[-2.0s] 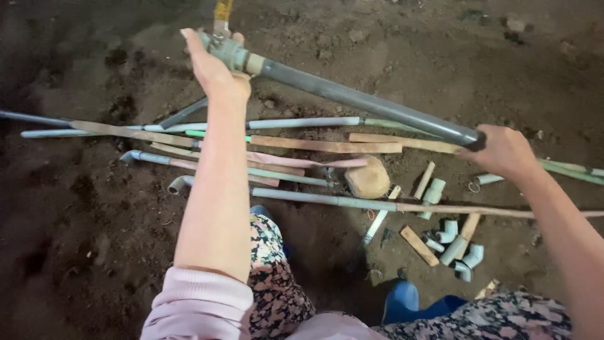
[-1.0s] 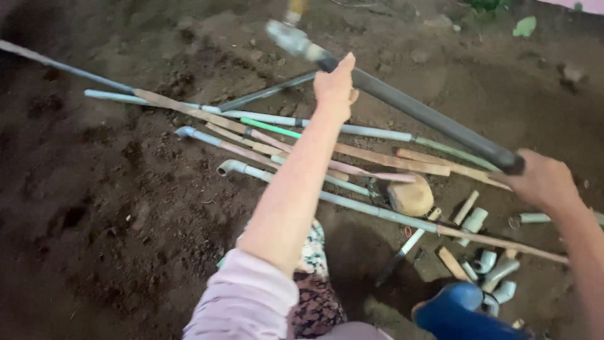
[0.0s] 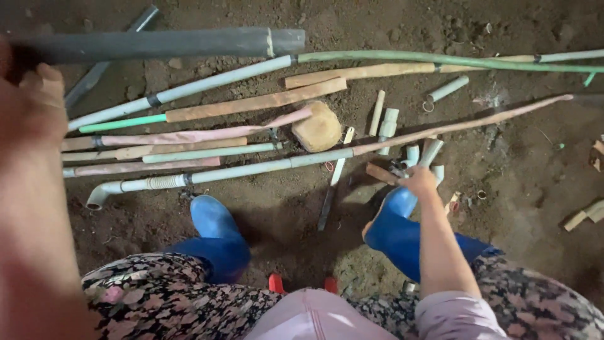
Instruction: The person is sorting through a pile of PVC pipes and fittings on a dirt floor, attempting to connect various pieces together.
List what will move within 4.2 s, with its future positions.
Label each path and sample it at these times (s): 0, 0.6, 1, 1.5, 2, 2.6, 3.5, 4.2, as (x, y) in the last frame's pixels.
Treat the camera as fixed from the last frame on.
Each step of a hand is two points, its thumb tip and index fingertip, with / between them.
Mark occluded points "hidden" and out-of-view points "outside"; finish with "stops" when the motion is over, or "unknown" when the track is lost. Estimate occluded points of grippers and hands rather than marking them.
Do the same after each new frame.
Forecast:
dark gray pipe with valve: (85, 47) (73, 63) (86, 50) (72, 47) (73, 37) (71, 39) (58, 45) (40, 56)
short flat brown strip: (382, 175) (384, 187) (440, 178) (432, 180) stops
white and orange hacksaw blade: (335, 178) (335, 178) (335, 178) (340, 176) (337, 218) (318, 231) stops
left hand: (40, 72)/(27, 39) (53, 51)/(42, 54) (36, 41)/(32, 34) (23, 33)/(19, 52) (7, 38)/outside outside outside outside
right hand: (398, 181)/(407, 172) (394, 187)/(394, 177) (423, 169)/(449, 179) (330, 196)/(346, 193) (354, 229)/(357, 226) (335, 204)/(342, 202) (336, 166)/(337, 147) (344, 156)/(346, 142)

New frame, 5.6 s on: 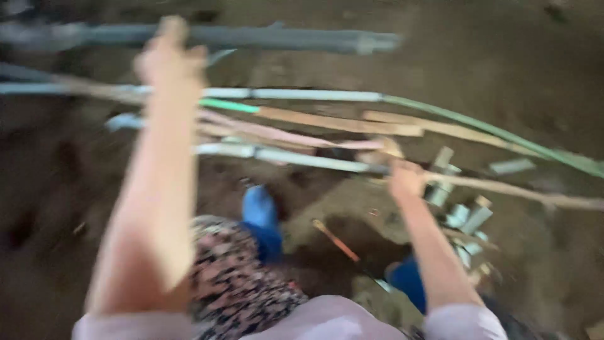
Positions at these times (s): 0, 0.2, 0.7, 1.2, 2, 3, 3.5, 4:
dark gray pipe with valve: (203, 36) (207, 42) (243, 45) (307, 73) (320, 119) (333, 118) stops
long gray pipe with elbow and pink hose: (420, 175) (438, 198) (438, 198) (438, 198) (438, 198) (428, 169) (512, 177) (453, 148)
left hand: (179, 21)/(184, 32) (176, 32)/(178, 34) (233, 25)/(225, 28) (287, 98)/(278, 83) (286, 91)/(274, 66) (311, 121)/(297, 96) (296, 137)/(309, 111) (283, 105)/(287, 88)
right hand: (398, 177)/(397, 169) (360, 163)/(365, 163) (354, 128)/(387, 106) (383, 143)/(394, 125) (400, 148)/(400, 138) (360, 167)/(363, 147) (364, 153)/(374, 116) (466, 170)/(492, 155)

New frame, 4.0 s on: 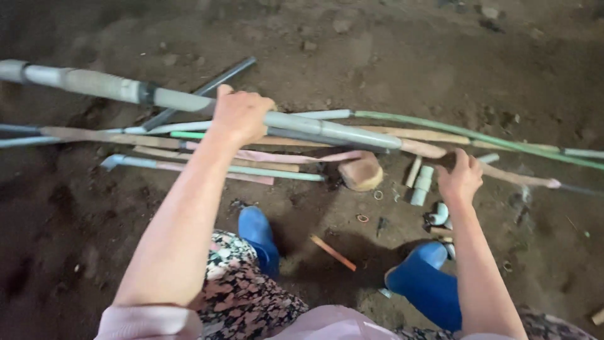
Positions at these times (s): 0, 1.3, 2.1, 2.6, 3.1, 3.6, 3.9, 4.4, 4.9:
long gray pipe with elbow and pink hose: (415, 147) (411, 152) (402, 149) (395, 153) (405, 154) (404, 153) (406, 154) (403, 156) (402, 160)
left hand: (266, 129)/(268, 114) (274, 137)/(282, 115) (279, 143)/(281, 130) (260, 131)/(268, 139) (263, 133)/(269, 136) (265, 136)/(270, 136) (267, 140)/(270, 135) (266, 136)/(269, 135) (264, 143)/(268, 133)
right hand: (437, 170)/(456, 154) (399, 155)/(411, 128) (391, 145)/(392, 139) (395, 152)/(396, 136) (400, 154)/(407, 141) (401, 153)/(405, 146) (398, 155)/(405, 149) (393, 155)/(401, 139) (389, 159)/(394, 145)

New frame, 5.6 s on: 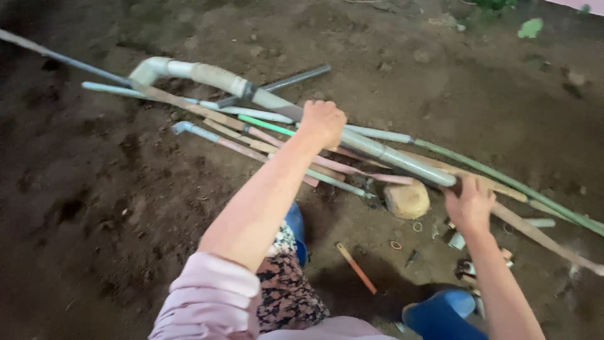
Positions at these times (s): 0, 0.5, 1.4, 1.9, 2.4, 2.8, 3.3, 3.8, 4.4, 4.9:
long gray pipe with elbow and pink hose: (467, 190) (468, 188) outside outside (579, 57) outside outside outside outside (594, 234)
left hand: (336, 140)/(335, 125) (311, 120)/(322, 108) (429, 169)/(446, 133) (510, 208)/(546, 141) (582, 109)/(574, 97) (296, 116)/(287, 102) (364, 199)/(370, 182) (415, 201)/(429, 193) (355, 188)/(365, 168) (348, 185)/(357, 171)
right hand: (445, 188)/(454, 181) (430, 178)/(436, 172) unknown

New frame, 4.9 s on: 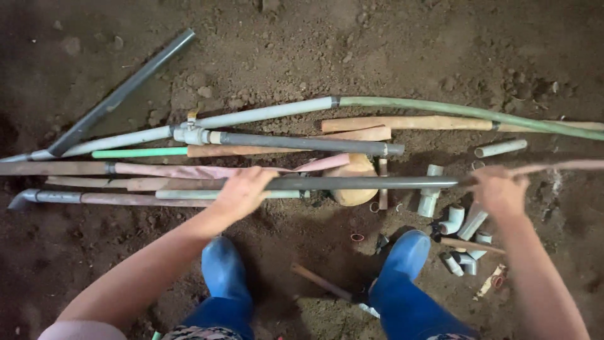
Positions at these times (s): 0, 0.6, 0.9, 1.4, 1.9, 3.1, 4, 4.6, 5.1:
dark gray pipe with valve: (288, 142) (288, 142) (288, 142) (290, 142) (283, 156) (167, 186) (183, 178) (183, 180) (185, 175)
long gray pipe with elbow and pink hose: (566, 165) (549, 182) (523, 183) (528, 181) (528, 181) (528, 178) (524, 175) (511, 173) (503, 170)
left hand: (269, 194)/(273, 174) (280, 197)/(280, 175) (294, 202)/(291, 175) (267, 196)/(270, 176) (283, 171)/(281, 136) (193, 195)/(196, 171) (212, 186)/(223, 165) stops
right hand: (483, 197)/(472, 183) (367, 195)/(362, 173) (373, 199)/(366, 179) (390, 163)/(390, 138) (383, 185)/(377, 160) (383, 187)/(372, 168) (379, 188)/(373, 171) (374, 189)/(370, 169) (373, 187)/(369, 168)

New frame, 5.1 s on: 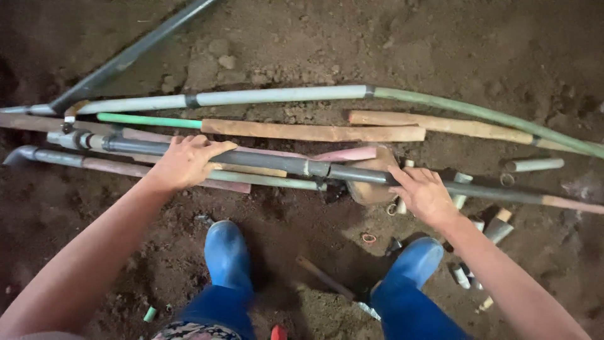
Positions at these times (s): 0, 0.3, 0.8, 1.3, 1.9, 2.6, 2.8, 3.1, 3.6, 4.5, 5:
dark gray pipe with valve: (193, 153) (185, 155) (183, 152) (183, 153) (182, 152) (177, 154) (184, 154) stops
long gray pipe with elbow and pink hose: (580, 206) (595, 204) outside outside outside outside outside outside outside (583, 205) (589, 208)
short thin beige tube: (403, 196) (403, 196) (403, 196) (403, 196) (426, 201) (412, 173) (398, 180) (361, 201) (313, 157) (304, 169) (313, 174)
left hand: (219, 167)/(231, 145) (214, 170)/(224, 149) (229, 174)/(233, 152) (241, 176)/(245, 157) (236, 177)/(241, 157) (256, 175)/(261, 157) (271, 178)/(279, 159) (355, 213)/(363, 176) (303, 164)/(303, 150) (304, 180)/(305, 163) (325, 190)/(327, 165)
right hand: (392, 190)/(391, 169) (408, 181)/(408, 168) (396, 209)/(408, 207) (395, 212)/(408, 211) (419, 235)/(422, 231) (408, 199)/(405, 185) (404, 204)/(399, 188) (372, 215)/(359, 191) (371, 173)/(369, 138) (372, 189)/(368, 167) (350, 191)/(341, 166)

